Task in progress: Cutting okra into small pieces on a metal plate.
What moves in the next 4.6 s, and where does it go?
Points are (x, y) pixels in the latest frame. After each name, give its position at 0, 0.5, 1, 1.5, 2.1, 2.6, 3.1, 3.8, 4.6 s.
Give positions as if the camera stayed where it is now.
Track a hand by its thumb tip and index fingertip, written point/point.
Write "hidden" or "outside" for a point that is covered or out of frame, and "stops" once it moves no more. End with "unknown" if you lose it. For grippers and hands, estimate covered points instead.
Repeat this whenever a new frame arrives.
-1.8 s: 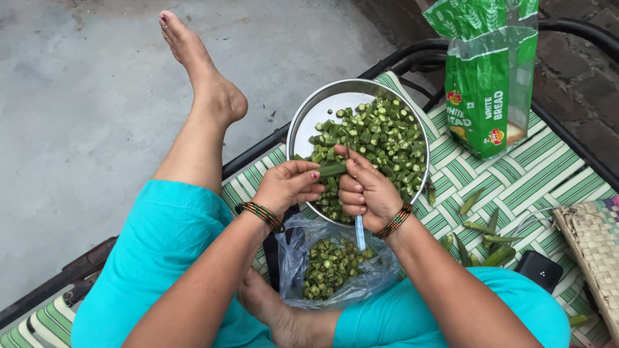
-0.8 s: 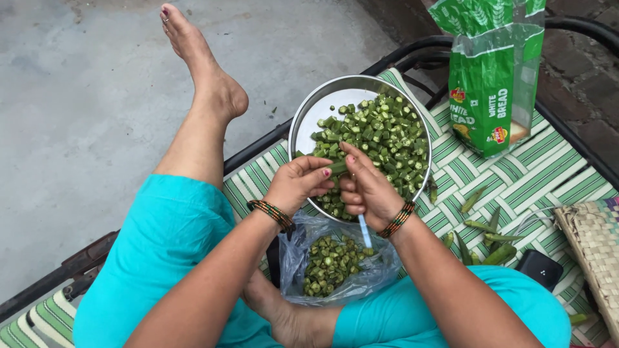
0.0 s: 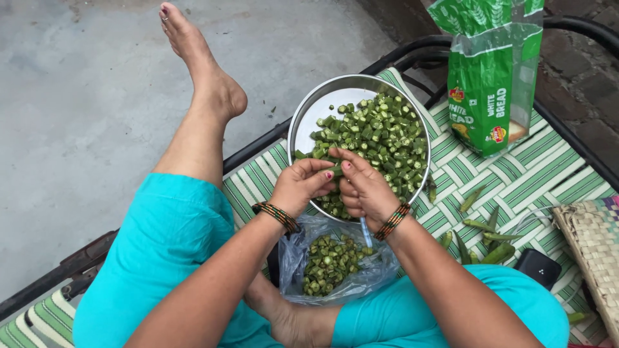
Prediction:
small knife with light blue handle: (362, 217) (358, 219) (349, 171) (343, 163) (366, 205) (461, 152) (483, 221) (485, 193) (362, 245)
pair of green okra pods: (502, 236) (502, 236) (502, 236) (502, 236) (502, 236) (502, 236) (499, 231) (494, 224) (338, 267)
left hand: (329, 172)/(333, 167) (331, 176)/(331, 167) (331, 175)/(331, 157) (328, 178)/(325, 141) (329, 171)/(330, 126) (299, 166)/(304, 149) (291, 183)/(297, 167) (333, 254)/(345, 234) (325, 249)/(327, 239)
right hand: (345, 163)/(331, 154) (340, 166)/(331, 155) (340, 170)/(346, 149) (336, 171)/(343, 142) (360, 150)/(354, 128) (440, 161)/(444, 149) (469, 241)/(477, 214) (472, 212)/(478, 202) (346, 238)/(344, 229)

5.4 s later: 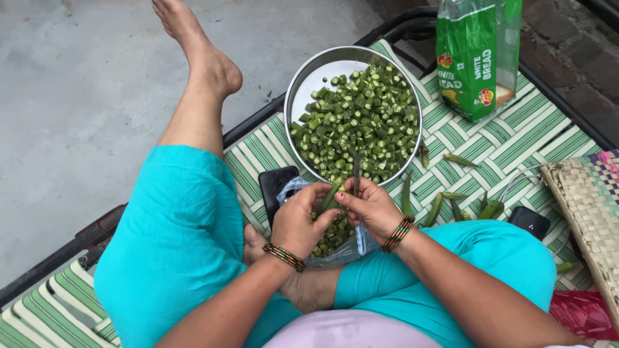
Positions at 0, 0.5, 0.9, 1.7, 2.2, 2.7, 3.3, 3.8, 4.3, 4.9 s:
small knife with light blue handle: (357, 193) (349, 190) (346, 171) (359, 133) (349, 110) (330, 145) (337, 195) (343, 132) (344, 125) (337, 119)
pair of green okra pods: (329, 197) (329, 191) (338, 174) (323, 80) (333, 85) (324, 118) (309, 138) (332, 120) (339, 112) (343, 110)
left hand: (338, 214)/(328, 189) (325, 207)/(325, 183) (325, 195)/(329, 173) (327, 116)/(323, 95) (324, 117)/(327, 110) (321, 135)/(328, 132) (314, 149)/(312, 142) (325, 141)/(332, 134) (324, 132)/(332, 129) (325, 135)/(335, 130)
right hand: (341, 196)/(344, 192) (333, 205)/(343, 165) (333, 192)/(332, 147) (359, 110)/(357, 93) (339, 122)/(346, 83) (337, 154)/(325, 126) (333, 220)/(321, 178) (341, 140)/(341, 115) (345, 129)/(335, 111) (332, 137)/(335, 103)

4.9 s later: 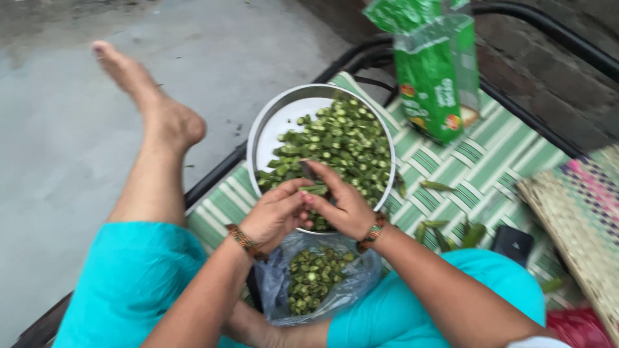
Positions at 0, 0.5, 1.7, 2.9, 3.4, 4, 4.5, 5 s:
small knife with light blue handle: (312, 177) (333, 201) (423, 222) (349, 247) (334, 247) (322, 263) (338, 315) (335, 317)
pair of green okra pods: (427, 228) (427, 228) (420, 237) (324, 259) (310, 264) (303, 270) (299, 265) (285, 262)
left hand: (301, 195)/(313, 186) (291, 173)/(292, 148) (229, 195)/(230, 180) (325, 283)/(325, 261) (318, 285)/(319, 270) (298, 283)/(298, 271) (288, 278)/(289, 273) (287, 273)/(280, 257)
right hand: (309, 197)/(309, 160) (318, 160)/(312, 133) (429, 239)/(410, 218) (335, 270)/(329, 248) (316, 267)/(313, 236) (311, 269)/(307, 245) (313, 274)/(300, 256) (309, 273)/(302, 256)

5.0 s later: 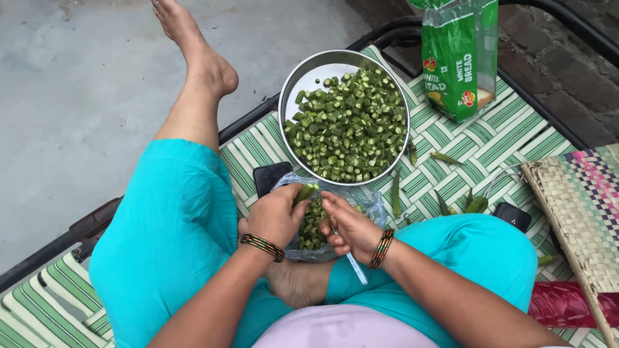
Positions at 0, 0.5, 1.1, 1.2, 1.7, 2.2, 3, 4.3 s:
small knife with light blue handle: (344, 246) (354, 218) (344, 127) (344, 125) (346, 116) (348, 120) (343, 116) (353, 152)
pair of green okra pods: (305, 193) (325, 183) (333, 131) (331, 128) (331, 127) (338, 127) (337, 126) (328, 124)
left hand: (307, 201)/(301, 188) (325, 194)/(325, 179) (330, 141)/(333, 129) (329, 137)/(331, 125) (328, 136)/(332, 124) (329, 135)/(334, 123) (327, 136)/(334, 124) (322, 128)/(323, 123)
right hand: (327, 201)/(319, 195) (333, 179)/(333, 160) (341, 130)/(335, 111) (343, 128)/(339, 108) (339, 122)/(339, 96) (335, 130)/(342, 100) (335, 129)/(337, 100) (341, 117)/(334, 104)

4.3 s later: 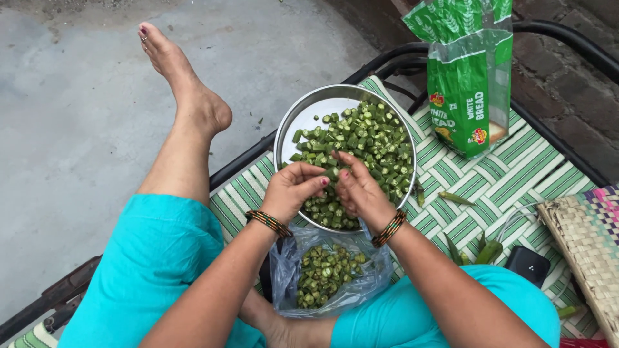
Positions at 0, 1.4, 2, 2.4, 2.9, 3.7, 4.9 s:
small knife with light blue handle: (356, 211) (369, 216) (445, 177) (449, 192) (349, 259) (337, 266) (338, 260)
slender light green okra pod: (456, 198) (456, 198) (443, 192) (435, 188) (325, 251) (306, 241) (297, 223)
left hand: (322, 180)/(324, 173) (329, 226)/(331, 214) (306, 286)/(306, 271) (309, 276)/(310, 265) (319, 273)/(317, 256) (306, 248)/(302, 231) (287, 233)/(290, 217)
right hand: (343, 173)/(335, 155) (363, 162)/(346, 148) (431, 194)/(441, 181) (429, 205)/(441, 195) (331, 270)/(337, 233) (319, 285)/(324, 239) (329, 268)/(333, 225)

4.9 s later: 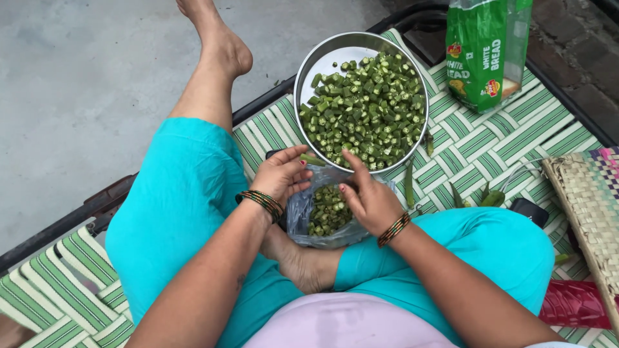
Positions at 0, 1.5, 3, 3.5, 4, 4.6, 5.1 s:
small knife with light blue handle: (351, 182) (362, 100) (437, 128) (430, 126) (357, 184) (374, 120) (363, 163)
slender light green okra pod: (311, 159) (343, 105) hidden hidden hidden hidden hidden
short blemished okra pod: (428, 142) (428, 142) (429, 134) (423, 140) (348, 190) (352, 179) (355, 171)
left hand: (303, 163)/(306, 150) (337, 116)/(342, 103) (355, 147)/(359, 108) (337, 181)/(332, 160) (314, 211)/(315, 195) (313, 163)/(305, 151) (314, 159)/(317, 152)
right hand: (342, 189)/(348, 149) (350, 108)/(363, 76) (420, 141)/(437, 129) (421, 142)/(424, 135) (352, 195)/(355, 186) (374, 132)/(374, 118) (362, 178)/(354, 171)

